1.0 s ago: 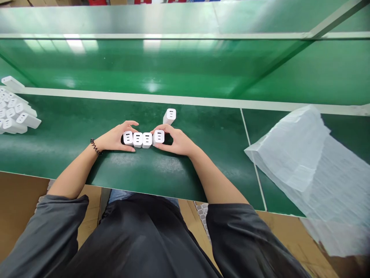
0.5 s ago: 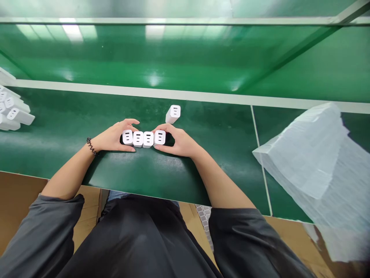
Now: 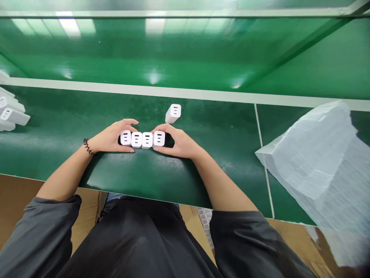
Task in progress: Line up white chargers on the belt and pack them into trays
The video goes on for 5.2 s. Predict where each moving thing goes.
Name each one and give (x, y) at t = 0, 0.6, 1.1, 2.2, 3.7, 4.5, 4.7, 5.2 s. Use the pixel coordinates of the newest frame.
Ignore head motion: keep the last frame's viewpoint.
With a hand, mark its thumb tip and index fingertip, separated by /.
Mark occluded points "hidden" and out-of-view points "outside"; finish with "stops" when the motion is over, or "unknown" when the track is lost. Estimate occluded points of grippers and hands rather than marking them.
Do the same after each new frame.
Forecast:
white USB charger: (126, 138) (126, 139) (126, 139) (127, 141) (127, 146) stops
white USB charger: (147, 140) (147, 140) (147, 140) (148, 141) (148, 147) stops
white USB charger: (159, 139) (159, 139) (159, 139) (158, 140) (161, 147) stops
left hand: (134, 152)/(138, 129) (135, 151)/(139, 125) (135, 151)/(139, 126) (139, 150)/(142, 132) (139, 153)/(145, 134) stops
right hand: (155, 148)/(154, 134) (155, 148)/(154, 135) (155, 149)/(154, 135) (155, 149)/(153, 136) (149, 153)/(150, 142) stops

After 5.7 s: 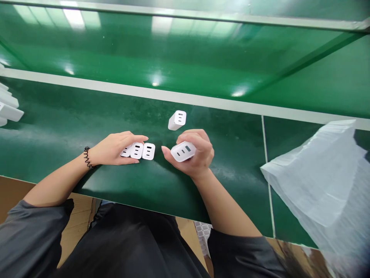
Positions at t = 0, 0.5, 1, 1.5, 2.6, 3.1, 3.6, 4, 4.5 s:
white USB charger: (183, 151) (187, 146) (187, 144) (187, 141) (183, 142) (178, 144) (167, 150) (161, 154) (160, 154)
right hand: (161, 148)/(178, 134) (172, 140)/(189, 123) (172, 140)/(186, 138) (168, 142)/(181, 141) (166, 145)/(177, 142) (159, 149)/(169, 136) (155, 157)/(156, 141) (149, 163)/(149, 143) (147, 161)/(149, 146)

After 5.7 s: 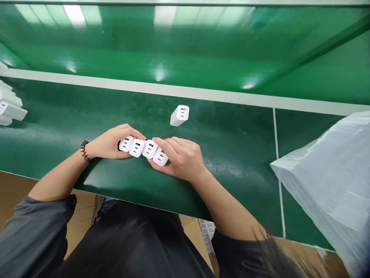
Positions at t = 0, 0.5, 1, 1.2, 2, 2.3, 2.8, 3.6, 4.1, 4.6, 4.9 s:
left hand: (135, 153)/(143, 140) (134, 151)/(139, 140) (134, 155)/(138, 138) (135, 156)/(139, 139) (129, 154)/(136, 137) (130, 154)/(136, 138) (132, 160)/(138, 140) outside outside unknown
right hand: (150, 154)/(154, 141) (148, 156)/(152, 141) (148, 158)/(151, 139) (147, 158)/(150, 140) (148, 156)/(150, 141) (147, 156)/(150, 141) (148, 157)/(147, 140) (164, 141)/(153, 131) (159, 141)/(154, 131) stops

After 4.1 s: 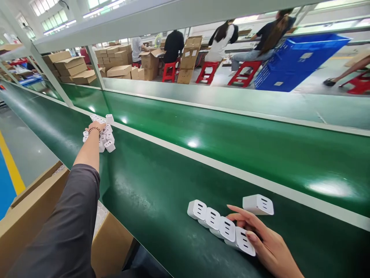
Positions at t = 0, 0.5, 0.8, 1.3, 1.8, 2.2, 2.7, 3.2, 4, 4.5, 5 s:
white USB charger: hidden hidden (105, 111) (174, 181) (181, 191) (181, 192) (182, 193) (181, 192) (182, 196) stops
right hand: (244, 227)/(229, 209) (245, 227)/(229, 209) (246, 229)/(229, 209) (245, 231)/(227, 210) (250, 234)/(229, 212) (251, 235)/(229, 213) (254, 235)/(229, 213) (257, 234)/(233, 215) (240, 241)/(233, 220) stops

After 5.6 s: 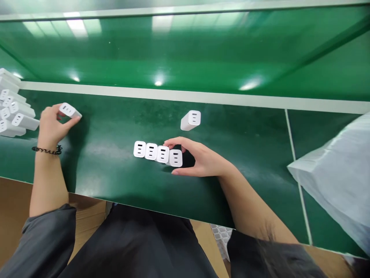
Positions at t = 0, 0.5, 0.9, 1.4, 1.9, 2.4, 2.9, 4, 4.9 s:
white USB charger: (140, 149) (140, 149) (140, 149) (140, 149) (141, 150) (141, 150) (147, 154) (151, 156) (150, 157)
white USB charger: (151, 151) (151, 151) (151, 151) (151, 151) (151, 151) (151, 151) (159, 154) (162, 155) (162, 159)
white USB charger: (163, 154) (163, 154) (163, 154) (163, 154) (163, 154) (163, 154) (171, 155) (174, 158) (175, 162)
white USB charger: (176, 158) (175, 157) (174, 156) (175, 153) (182, 134) stops
white USB charger: (70, 111) (55, 110) (51, 108) (54, 108) stops
left hand: (81, 119)/(71, 110) (66, 119)/(52, 112) (61, 112)/(29, 93) (148, 170)/(153, 138) (149, 166)/(157, 138) (145, 160)/(153, 138) (154, 163)/(157, 141) (157, 165)/(162, 139) (155, 164)/(163, 143)
right hand: (173, 172)/(165, 145) (172, 167)/(171, 152) (172, 166)/(170, 151) (172, 160)/(172, 148) (179, 141)/(184, 121) (158, 163)/(159, 142) (162, 160)/(159, 143) (162, 162)/(159, 147) (159, 166)/(160, 151)

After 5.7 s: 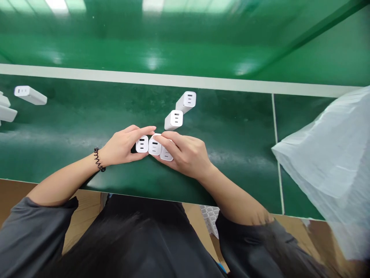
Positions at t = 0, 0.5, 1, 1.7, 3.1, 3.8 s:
white USB charger: (155, 145) (161, 139) (162, 139) (162, 141) stops
white USB charger: (166, 153) (173, 145) (174, 145) (174, 147) stops
left hand: (146, 150)/(155, 129) (148, 151)/(155, 127) (148, 152)/(155, 127) (147, 152)/(155, 126) (148, 153)/(158, 130) (150, 158)/(156, 129)
right hand: (155, 150)/(156, 137) (158, 145)/(163, 133) (158, 146)/(163, 133) (159, 148)/(162, 132) (158, 149)/(159, 134) (158, 149)/(159, 134)

